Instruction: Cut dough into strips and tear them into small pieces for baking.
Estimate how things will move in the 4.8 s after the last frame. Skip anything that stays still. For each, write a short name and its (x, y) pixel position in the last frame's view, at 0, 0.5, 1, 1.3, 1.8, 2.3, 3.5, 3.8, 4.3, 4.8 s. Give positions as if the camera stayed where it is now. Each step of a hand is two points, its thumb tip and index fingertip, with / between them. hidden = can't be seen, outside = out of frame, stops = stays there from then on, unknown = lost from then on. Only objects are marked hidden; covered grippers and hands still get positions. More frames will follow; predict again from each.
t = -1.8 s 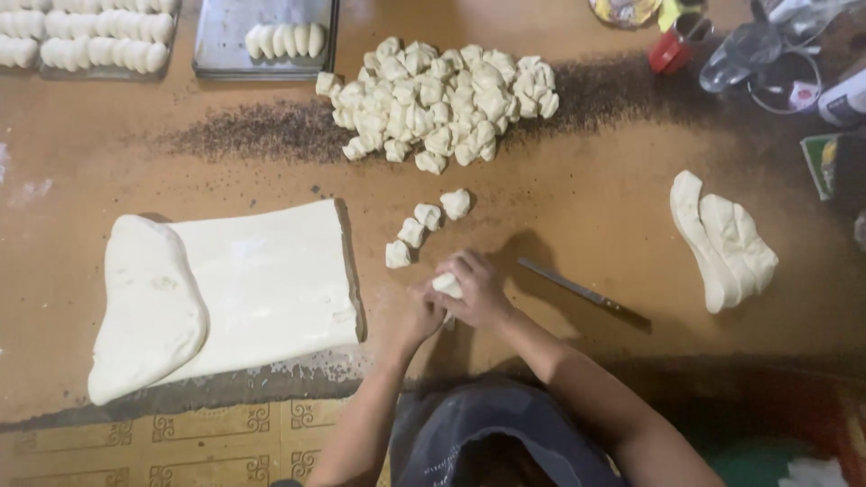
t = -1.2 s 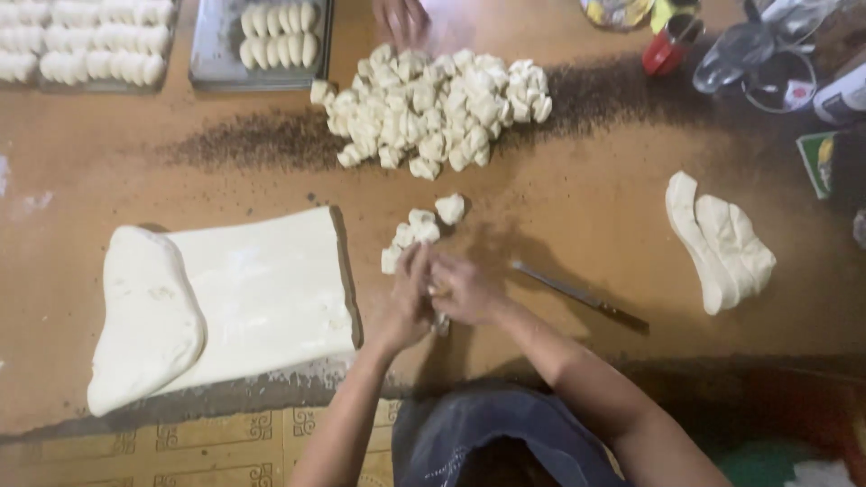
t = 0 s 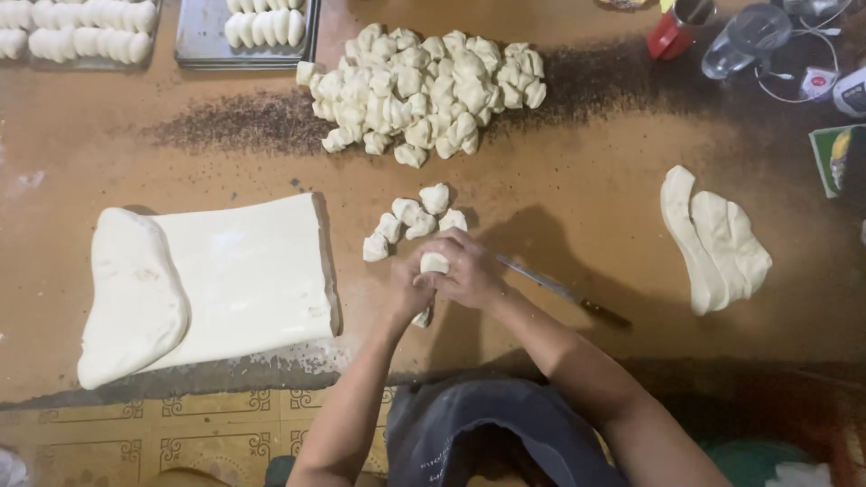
dough strip: (430, 280) (446, 297) hidden hidden hidden hidden hidden hidden hidden hidden
long dough strip: (686, 239) (686, 239) (686, 239) (686, 239) (686, 239) (694, 250) (427, 291) (401, 296) (386, 286) (384, 312)
small dough piece: (434, 198) (434, 198) (418, 145) hidden hidden hidden hidden hidden hidden hidden
small dough piece: (406, 210) (406, 210) (404, 149) hidden hidden hidden hidden hidden hidden hidden
small dough piece: (388, 227) (388, 227) (397, 160) hidden hidden hidden hidden hidden hidden hidden
small dough piece: (375, 246) (375, 246) (402, 174) hidden hidden hidden hidden hidden hidden hidden
left hand: (446, 272)/(442, 254) (461, 307)/(452, 307) (414, 182)/(403, 136) (377, 191)/(363, 188) (435, 222)/(420, 218) (690, 190)/(682, 176) (396, 344)/(407, 319) (434, 315)/(415, 270) (431, 281)/(387, 237) (424, 303)/(421, 292)
right hand: (416, 278)/(419, 247) (445, 249)/(453, 221) (417, 179)/(425, 140) (408, 243)/(413, 222) (481, 231)/(492, 200) (699, 308)/(713, 302) (462, 255)/(475, 243) (435, 279)/(444, 263) (404, 284)/(388, 252) (395, 300)/(402, 287)

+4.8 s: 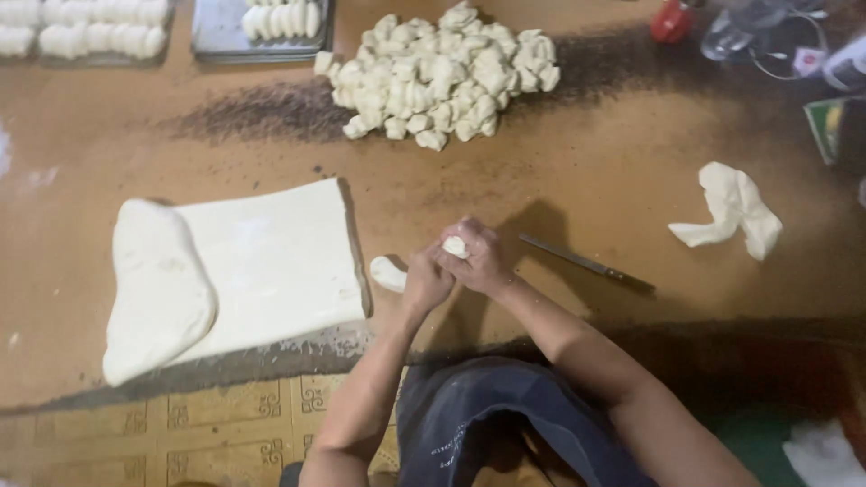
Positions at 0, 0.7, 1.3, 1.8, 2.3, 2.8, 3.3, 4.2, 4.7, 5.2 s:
long dough strip: (419, 271) (426, 261) (414, 269) (420, 268) (422, 250) (432, 252) (455, 263) (486, 276) hidden hidden
small dough piece: hidden (446, 191) (446, 191) (446, 191) (446, 191) (446, 191) (446, 191) (446, 191) (430, 129) hidden
small dough piece: hidden hidden (397, 198) (397, 198) (397, 198) (397, 198) (397, 198) (397, 198) (396, 104) hidden
small dough piece: hidden hidden hidden (472, 224) (409, 225) (409, 225) (409, 225) (409, 225) (399, 146) hidden
left hand: (458, 260)/(453, 251) (463, 259)/(460, 240) (429, 265)/(426, 212) (459, 279)/(470, 274) (428, 263)/(425, 244) (439, 264)/(443, 252) (451, 266)/(436, 202) (477, 265)/(475, 274) (416, 147)/(400, 119) (428, 238)/(425, 233)
right hand: (436, 250)/(442, 238) (448, 254)/(443, 226) (431, 252)/(433, 225) (452, 242)/(462, 219) (415, 256)/(405, 236) (426, 250)/(426, 233) (451, 256)/(444, 226) (445, 213)/(458, 184) (422, 149)/(428, 111) (671, 196)/(673, 197)

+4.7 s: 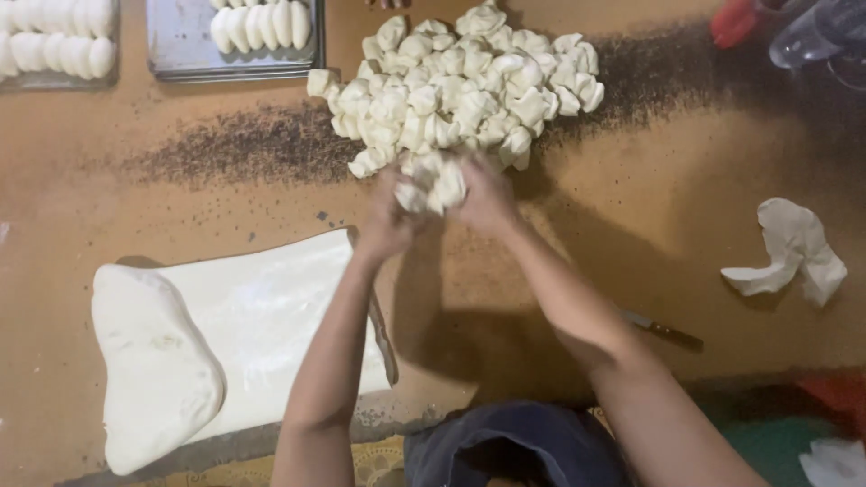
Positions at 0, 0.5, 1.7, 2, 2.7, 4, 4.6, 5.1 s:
dough strip: (777, 257) (777, 257) (459, 309) (478, 326) (481, 346) (448, 338) (434, 309) (470, 362)
left hand: (435, 212)/(415, 184) (454, 313)/(449, 306) (467, 397)/(461, 367) (490, 354)/(481, 301) (481, 343)/(476, 319) (468, 351)/(471, 350) (439, 316)/(443, 301) (485, 378)/(484, 352)
right hand: (441, 210)/(446, 165) (724, 246)/(728, 249) (501, 277)/(511, 261) (498, 313)/(506, 303) (490, 370)/(492, 332) (465, 337)/(475, 316) (428, 344)/(425, 307) (467, 300)/(476, 266)

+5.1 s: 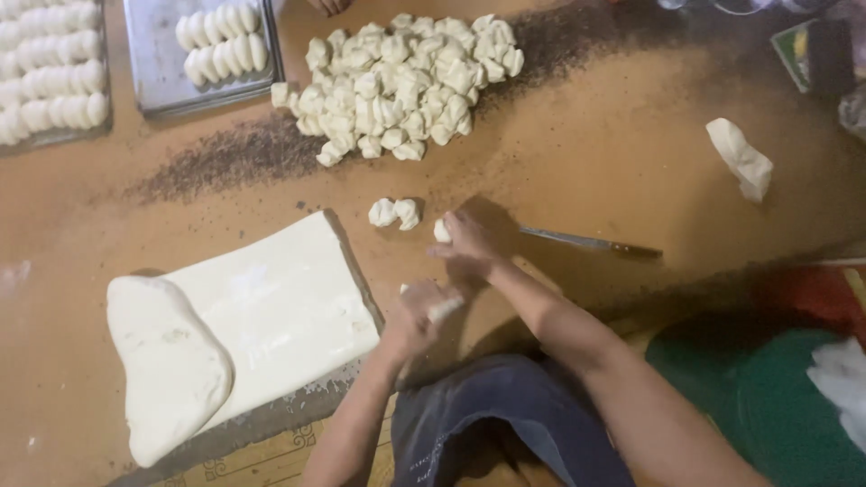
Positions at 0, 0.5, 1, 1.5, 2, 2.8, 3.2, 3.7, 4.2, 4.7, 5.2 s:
dough strip: (436, 306) (402, 277) (408, 284) (399, 261) hidden hidden hidden hidden hidden hidden hidden
short dough strip: (740, 158) (740, 158) (740, 158) (740, 158) (740, 158) (740, 158) (637, 166) (375, 253) (359, 288) (403, 283) (378, 306)
small dough piece: (442, 230) (366, 196) (366, 196) (366, 196) (366, 196) hidden hidden hidden hidden hidden hidden
left hand: (451, 316)/(448, 296) (408, 282)/(412, 257) (443, 307)/(424, 266) (407, 272)/(414, 249) (361, 247)/(351, 209) (413, 270)/(393, 265) (481, 232)/(472, 225) (390, 283)/(363, 213) (378, 295)/(366, 276) (411, 296)/(407, 272) (393, 315)/(391, 299)
right hand: (433, 263)/(436, 232) (388, 280)/(379, 258) (439, 269)/(420, 235) (387, 272)/(384, 248) (400, 256)/(415, 198) (652, 163)/(675, 144) (637, 174)/(649, 165) (381, 267)/(376, 238) (342, 303)/(332, 279) (381, 297)/(379, 277) (394, 273)/(406, 240)

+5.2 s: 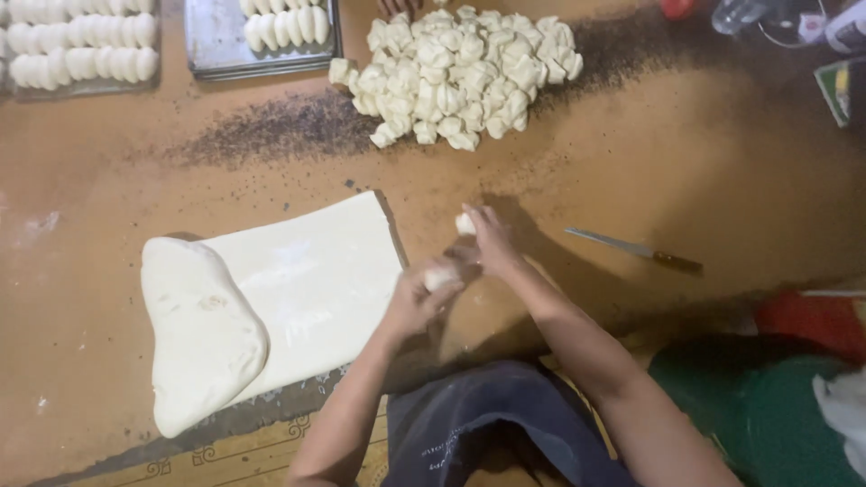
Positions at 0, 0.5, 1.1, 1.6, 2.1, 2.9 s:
short dough strip: (440, 276) (451, 252) (441, 239) (442, 251) (452, 243) (370, 152)
small dough piece: (465, 223) (398, 181) (398, 181) (398, 181) (398, 181) hidden
left hand: (453, 286)/(453, 270) (450, 260)/(454, 238) (443, 267)/(439, 271) (437, 275)/(443, 208) (451, 258)/(445, 263) (403, 165)/(391, 154)
right hand: (447, 246)/(462, 214) (434, 259)/(433, 234) (433, 245)/(440, 233) (438, 262)/(437, 250) (436, 239)/(448, 235) (445, 165)/(471, 101)

